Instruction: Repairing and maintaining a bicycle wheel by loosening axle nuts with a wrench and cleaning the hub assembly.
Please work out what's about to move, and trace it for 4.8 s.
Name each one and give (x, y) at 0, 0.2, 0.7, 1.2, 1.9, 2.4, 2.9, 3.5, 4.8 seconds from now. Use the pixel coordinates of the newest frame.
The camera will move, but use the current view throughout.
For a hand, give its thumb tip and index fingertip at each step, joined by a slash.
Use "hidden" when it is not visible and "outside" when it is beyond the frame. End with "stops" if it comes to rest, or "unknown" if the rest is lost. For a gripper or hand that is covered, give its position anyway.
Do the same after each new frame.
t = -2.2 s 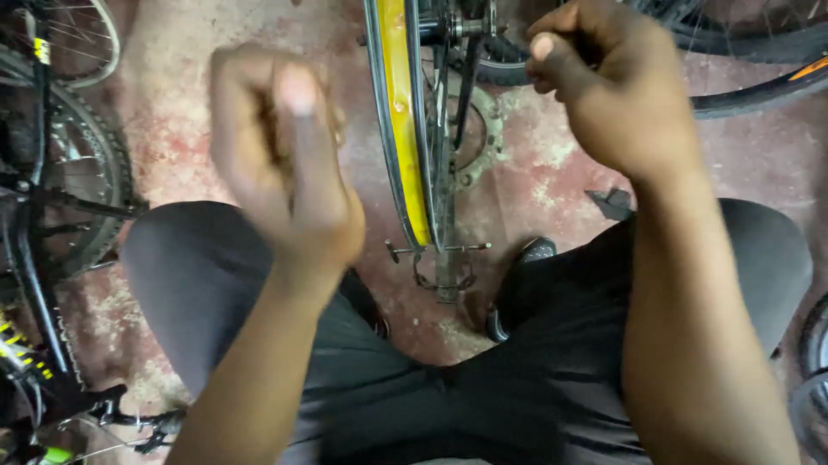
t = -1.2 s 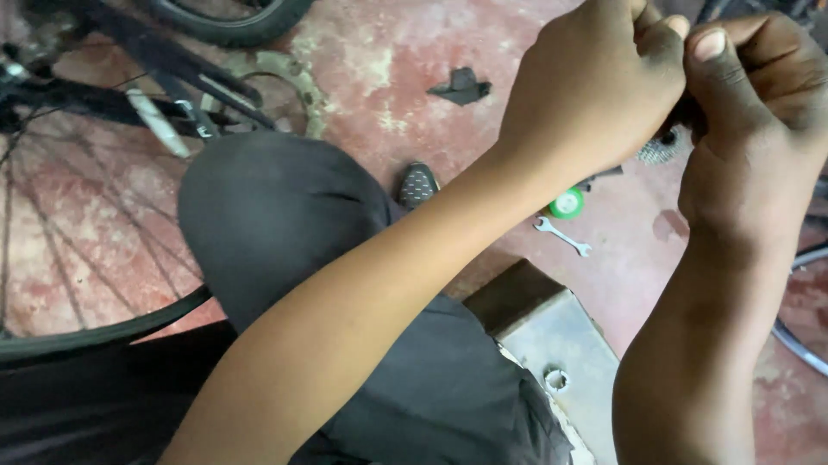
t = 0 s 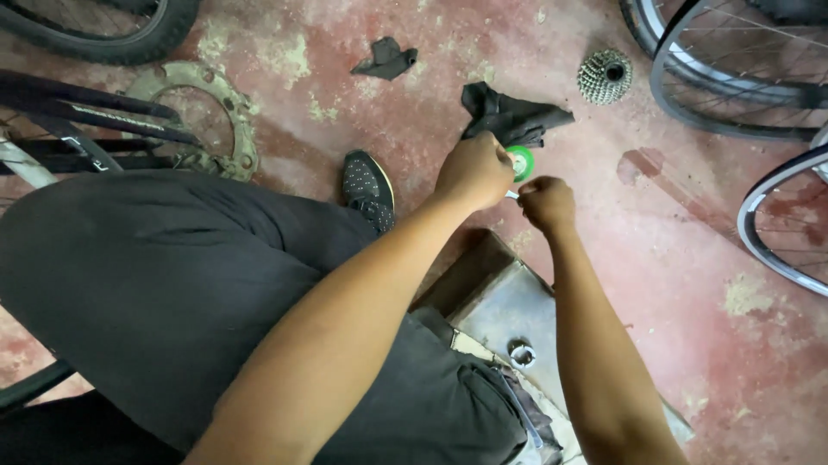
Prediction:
small open-ended steel spanner: (520, 196) (519, 198) (519, 218) (534, 278) (377, 325) hidden hidden hidden hidden
left hand: (501, 156)/(495, 162) (497, 180)/(487, 185) (498, 196)/(492, 204) (541, 191)/(533, 191) unknown
right hand: (524, 197)/(522, 198) (510, 207)/(523, 199) (521, 228)/(532, 230) (513, 259)/(518, 259) outside unknown

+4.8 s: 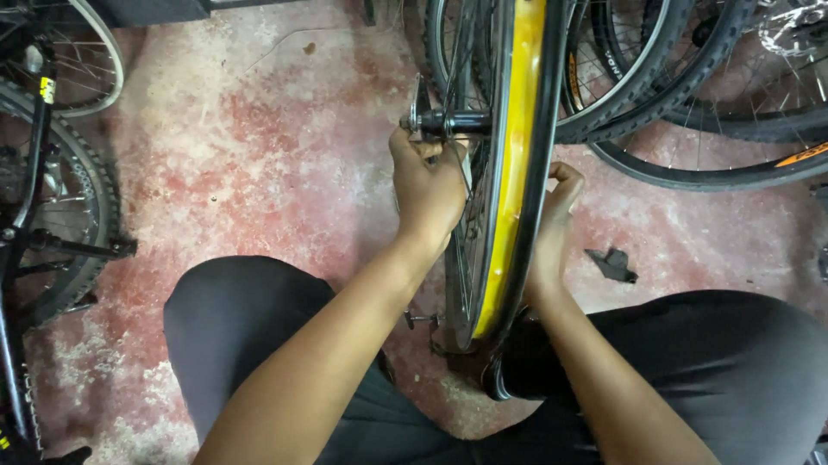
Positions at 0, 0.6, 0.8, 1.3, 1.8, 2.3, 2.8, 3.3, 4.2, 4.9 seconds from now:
small open-ended steel spanner: hidden (618, 169) (590, 191) (568, 177) (555, 169) (547, 128) (606, 98) (639, 68) outside hidden
left hand: (455, 137)/(416, 128) (446, 143)/(418, 104) (417, 128)/(419, 113) (395, 122)/(412, 113) (396, 121)/(412, 108) (397, 123)/(422, 113) (426, 118)/(430, 118) (429, 125)/(433, 144) (461, 56)/(480, 67) unknown
right hand: (519, 198)/(548, 167) (592, 169)/(580, 174) (580, 191)/(578, 184) (570, 204)/(567, 169) (556, 183)/(555, 158) (536, 134)/(542, 115) (587, 109)/(563, 130) (605, 136)/(591, 144) outside/(696, 17) unknown

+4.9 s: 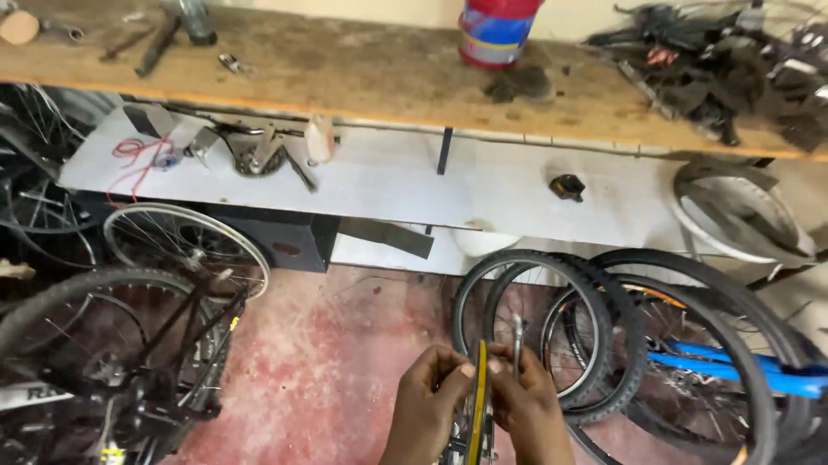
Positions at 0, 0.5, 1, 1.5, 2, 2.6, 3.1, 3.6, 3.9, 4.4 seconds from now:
small open-ended steel spanner: (517, 346) (436, 371) (425, 356) (494, 307) (530, 276) (542, 237) (543, 240) (535, 244) (532, 239) (504, 280)
large silver adjustable wrench: (643, 88) (643, 88) (643, 88) (643, 88) (643, 88) (634, 83) (621, 84) (607, 76) (664, 34) (736, 179)
left hand: (466, 375)/(467, 377) (408, 387)/(414, 385) (426, 339)/(433, 343) (505, 249)/(503, 249) (556, 216)/(555, 226) (562, 180)/(558, 190) (561, 186)/(558, 195) (554, 193)/(553, 202) (550, 188)/(549, 196) (521, 232)/(522, 234)
right hand: (496, 371)/(488, 351) (411, 414)/(403, 390) (417, 397)/(412, 347) (543, 289)/(532, 269) (609, 164)/(624, 158) (594, 164)/(594, 149) (566, 183)/(562, 157) (568, 172)/(565, 161) (621, 96)/(616, 85) (737, 224)/(712, 225)

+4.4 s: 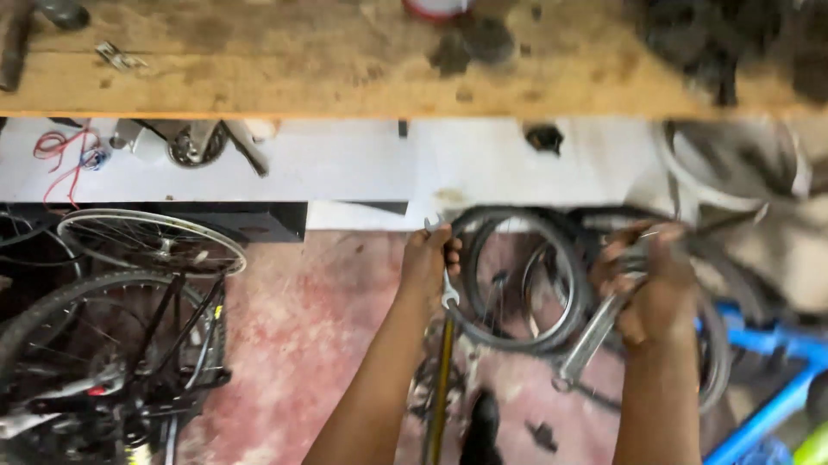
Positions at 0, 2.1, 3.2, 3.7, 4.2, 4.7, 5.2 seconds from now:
small open-ended steel spanner: (442, 265) (464, 427) stops
large silver adjustable wrench: (602, 316) (483, 425) (471, 386) (467, 381) (466, 374) stops
left hand: (443, 234)/(446, 233) (424, 367)/(422, 364) (429, 350)/(412, 348) stops
right hand: (660, 237)/(636, 235) (486, 380)/(482, 391) (471, 373)/(471, 390) (471, 373)/(471, 381) (470, 371)/(473, 373) (464, 379)/(473, 366) (463, 380)/(474, 372)

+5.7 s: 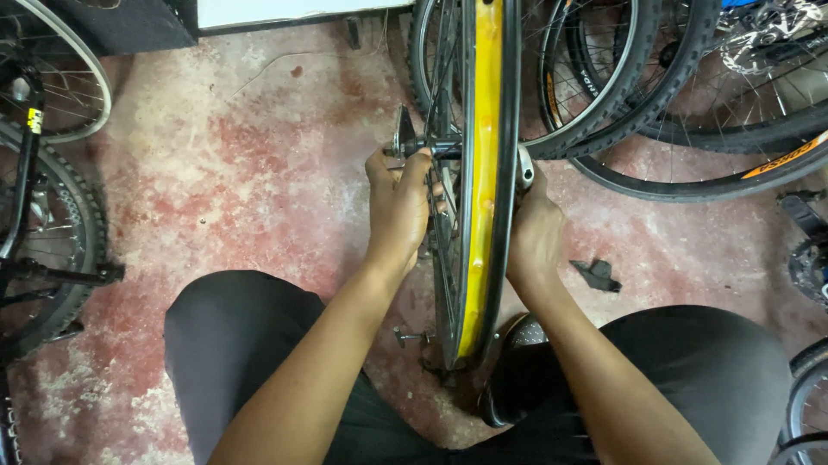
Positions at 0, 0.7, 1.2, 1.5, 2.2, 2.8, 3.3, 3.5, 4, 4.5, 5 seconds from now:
large silver adjustable wrench: (524, 187) (538, 231) (531, 240) (531, 244) (531, 243) (538, 243) (541, 241) (537, 243) (544, 244) (541, 252) (539, 237)
left hand: (432, 153)/(400, 150) (432, 153)/(404, 152) (440, 153)/(408, 154) (439, 153)/(408, 153) (435, 159)/(407, 154) (430, 159)/(402, 154) (426, 155)/(398, 153) (428, 158)/(397, 153) (429, 159)/(399, 153) (353, 164)/(325, 132) (552, 234)/(513, 216)
right hand: (508, 201)/(519, 180) (547, 189)/(532, 193) (541, 201)/(521, 208) (554, 195)/(528, 209) (534, 206)/(517, 216) (535, 207)/(527, 214) (544, 202)/(528, 188) (542, 204)/(532, 178) (541, 203)/(535, 179) (539, 216)/(522, 238) (545, 238)/(520, 248)

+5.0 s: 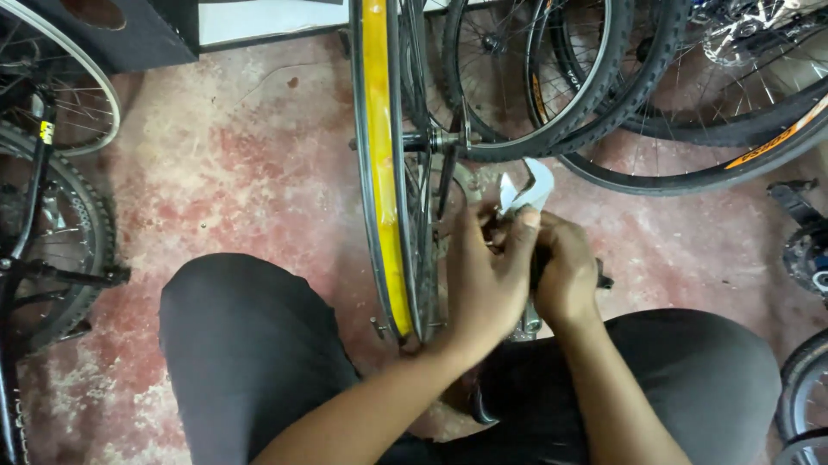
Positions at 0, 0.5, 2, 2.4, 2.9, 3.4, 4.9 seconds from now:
large silver adjustable wrench: (527, 226) (524, 230) (516, 198) (520, 197) (519, 201) (524, 203) hidden
left hand: (534, 220)/(498, 206) (523, 213)/(511, 214) (521, 184)/(516, 202) (524, 188)/(517, 192) (525, 188)/(520, 203) (521, 191)/(520, 205) (523, 202)/(509, 198)
right hand: (534, 227)/(511, 239) (530, 240)/(508, 244) (529, 219)/(509, 244) (531, 221)/(510, 234) (529, 221)/(507, 238) (537, 219)/(511, 243) (504, 218)/(513, 225)

